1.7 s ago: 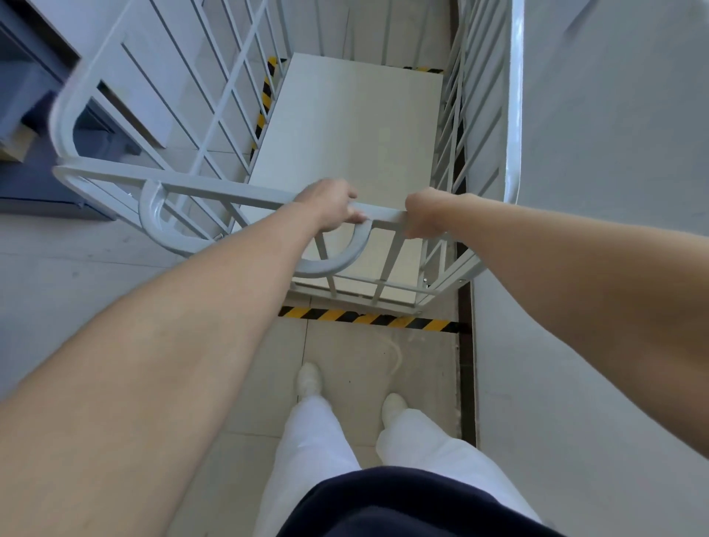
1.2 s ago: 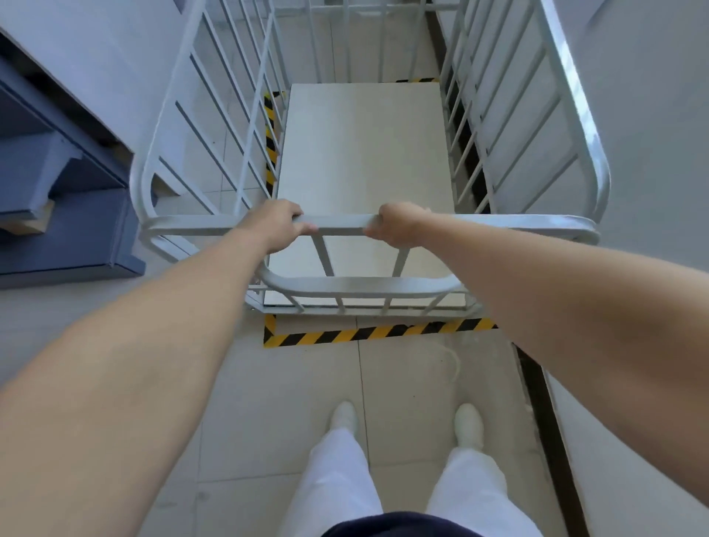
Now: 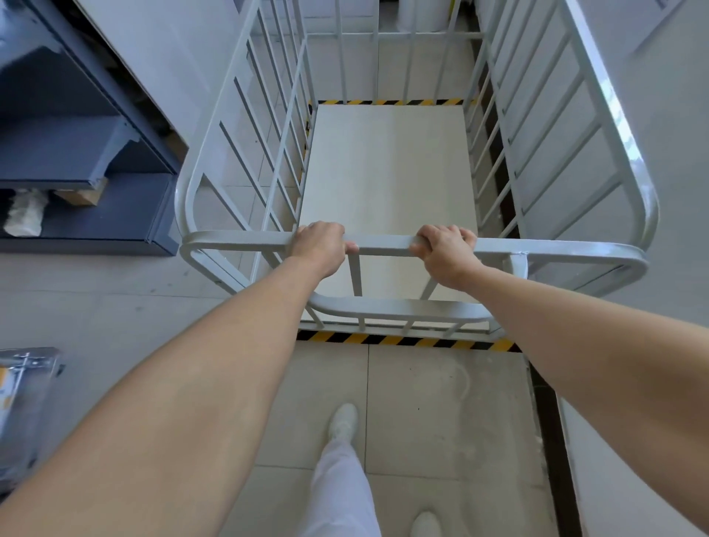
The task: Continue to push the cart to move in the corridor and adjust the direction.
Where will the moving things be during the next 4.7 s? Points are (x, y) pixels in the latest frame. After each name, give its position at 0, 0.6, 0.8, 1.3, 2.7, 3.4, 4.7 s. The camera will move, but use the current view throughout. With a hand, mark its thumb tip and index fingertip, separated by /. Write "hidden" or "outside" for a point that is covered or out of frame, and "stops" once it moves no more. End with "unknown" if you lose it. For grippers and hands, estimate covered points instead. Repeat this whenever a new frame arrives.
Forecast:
white metal cage cart: (390, 205) (377, 192) (378, 189) (386, 186) (346, 194) (273, 192) (199, 134)
left hand: (350, 237)/(340, 248) (361, 222)/(344, 226) (364, 221)/(345, 226) (386, 219)/(367, 225) (269, 221)/(278, 224) (239, 205)/(254, 202) (182, 144)/(211, 148)
right hand: (422, 238)/(418, 243) (425, 220)/(426, 223) (428, 221)/(428, 223) (450, 216)/(448, 217) (400, 213)/(398, 218) (294, 216)/(315, 201) (199, 184)/(213, 201)

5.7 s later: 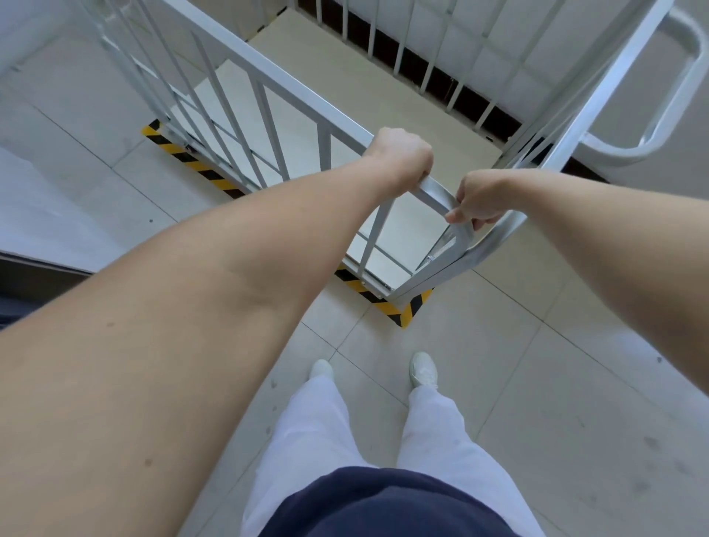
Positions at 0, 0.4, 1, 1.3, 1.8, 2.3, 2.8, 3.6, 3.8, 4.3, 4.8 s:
white metal cage cart: (338, 138) (340, 140) (365, 161) (363, 157) (358, 163) (397, 185) (380, 176) (311, 158) (312, 159) (346, 172) (408, 195)
left hand: (401, 171)/(415, 180) (411, 174)/(423, 181) (440, 198)/(452, 206) (452, 200)/(453, 196) (432, 190)/(433, 193) (449, 214)/(462, 227) (426, 195)/(442, 214) (322, 163)/(336, 184) (318, 166)/(332, 184) (368, 187)/(365, 197) (479, 216)/(456, 204)
right hand: (444, 216)/(462, 225) (454, 217)/(471, 226) (474, 237)/(483, 237) (477, 235)/(487, 237) (476, 235)/(486, 235) (501, 264)/(515, 265) (486, 255)/(503, 255) (387, 226)/(406, 223) (377, 218)/(402, 218) (413, 235)/(432, 230) (508, 255)/(524, 253)

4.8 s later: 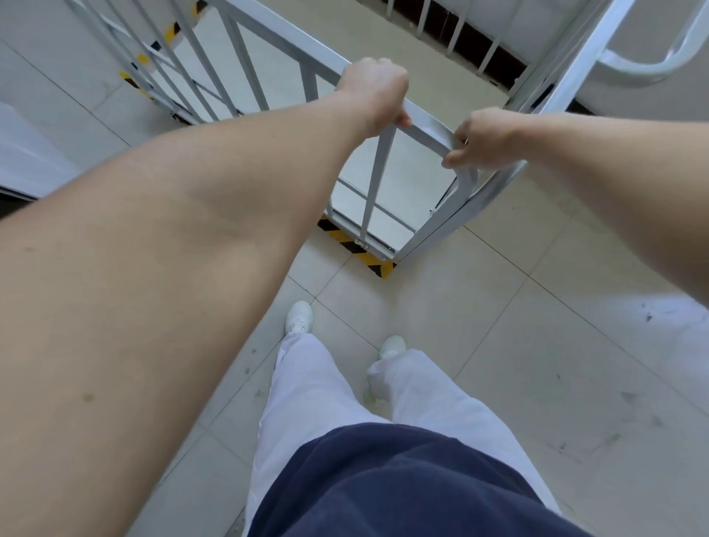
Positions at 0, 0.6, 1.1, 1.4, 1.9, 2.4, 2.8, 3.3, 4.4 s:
white metal cage cart: (332, 91) (348, 95) (386, 95) (376, 101) (329, 90) (276, 69) (297, 88) (314, 91) (314, 94)
left hand: (409, 115)/(388, 105) (440, 124)/(425, 112) (461, 132)/(440, 126) (446, 119)/(440, 122) (324, 72)/(341, 76) (290, 39)/(311, 54) (290, 48)/(308, 61) (296, 50)/(310, 65) (297, 48)/(312, 63)
right hand: (442, 160)/(463, 161) (481, 169)/(506, 171) (495, 177)/(517, 179) (485, 174)/(515, 175) (431, 118)/(456, 137) (428, 124)/(455, 138) (429, 124)/(456, 138) (430, 122)/(452, 135) (430, 119)/(454, 127)

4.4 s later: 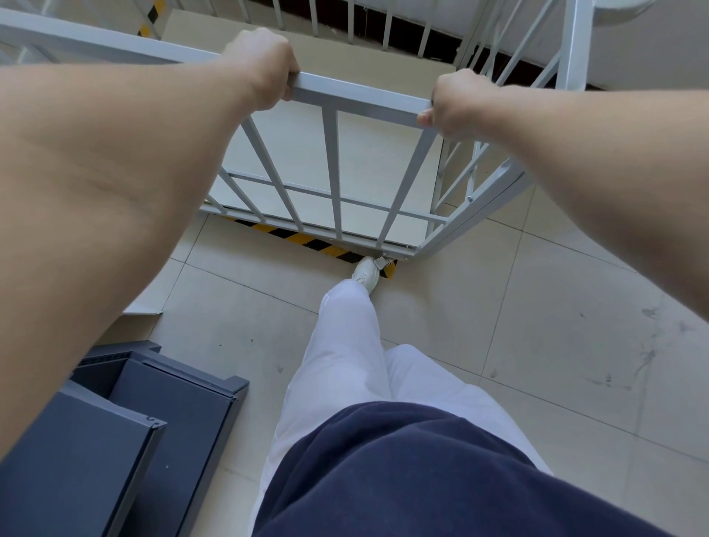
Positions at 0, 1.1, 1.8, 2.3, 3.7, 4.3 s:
white metal cage cart: (297, 122) (295, 115) (298, 113) (316, 98) (300, 107) (280, 86)
right hand: (419, 112)/(441, 113) (418, 112)/(443, 116) (418, 115)/(450, 112) (420, 120)/(454, 122) (417, 115)/(441, 112) (419, 114)/(445, 117)

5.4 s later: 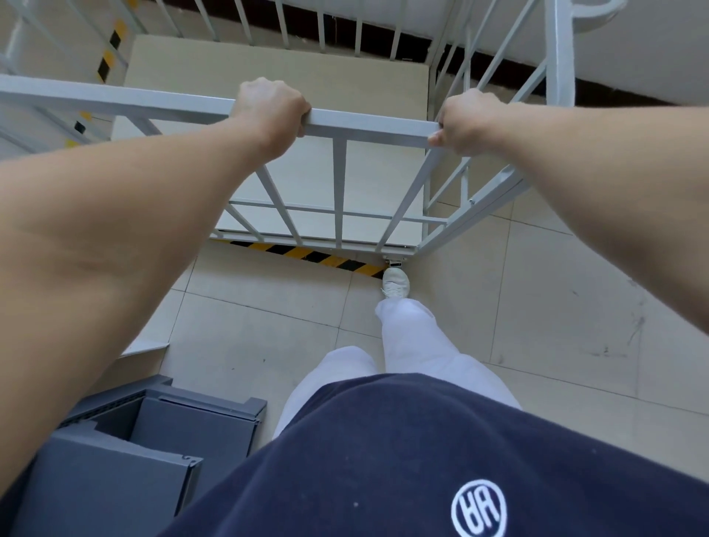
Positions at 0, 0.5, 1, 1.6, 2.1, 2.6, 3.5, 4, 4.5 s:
right hand: (429, 137)/(449, 134) (432, 141)/(458, 136) (430, 142)/(455, 136) (434, 140)/(455, 137) (437, 135)/(463, 133) (441, 135)/(462, 133) (437, 128)/(458, 129) unknown

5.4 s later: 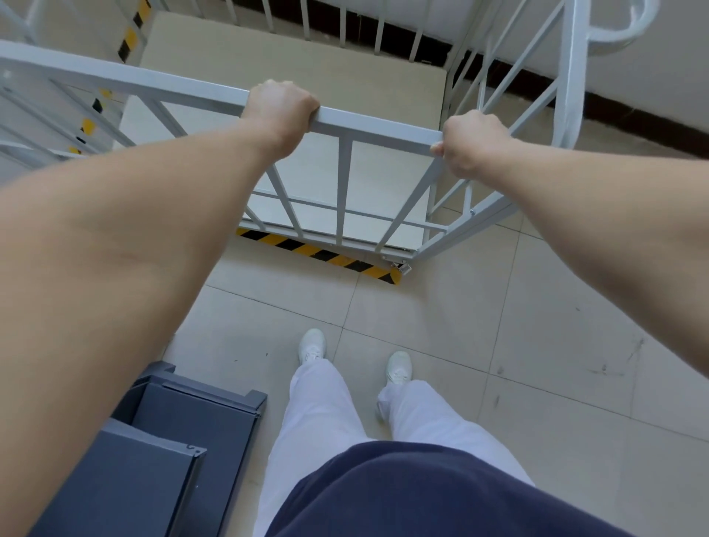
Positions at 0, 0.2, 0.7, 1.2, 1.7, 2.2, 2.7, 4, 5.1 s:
white metal cage cart: (279, 127) (271, 125) (254, 121) (222, 110) (226, 117) (219, 111) (236, 116) (212, 134) (230, 164)
left hand: (287, 108)/(300, 119) (282, 105)/(296, 116) (229, 102)/(251, 115) (210, 89)/(220, 97) (209, 101)/(214, 90) (173, 84)/(181, 82) (190, 76)/(137, 57) (174, 81)/(95, 67) (171, 97)/(106, 92)
right hand: (434, 142)/(456, 146) (425, 144)/(449, 147) (381, 139)/(405, 145) (352, 120)/(378, 122) (351, 134)/(372, 134) (325, 121)/(353, 117) (342, 123)/(374, 129) (334, 128)/(377, 139) (335, 158)/(378, 171)

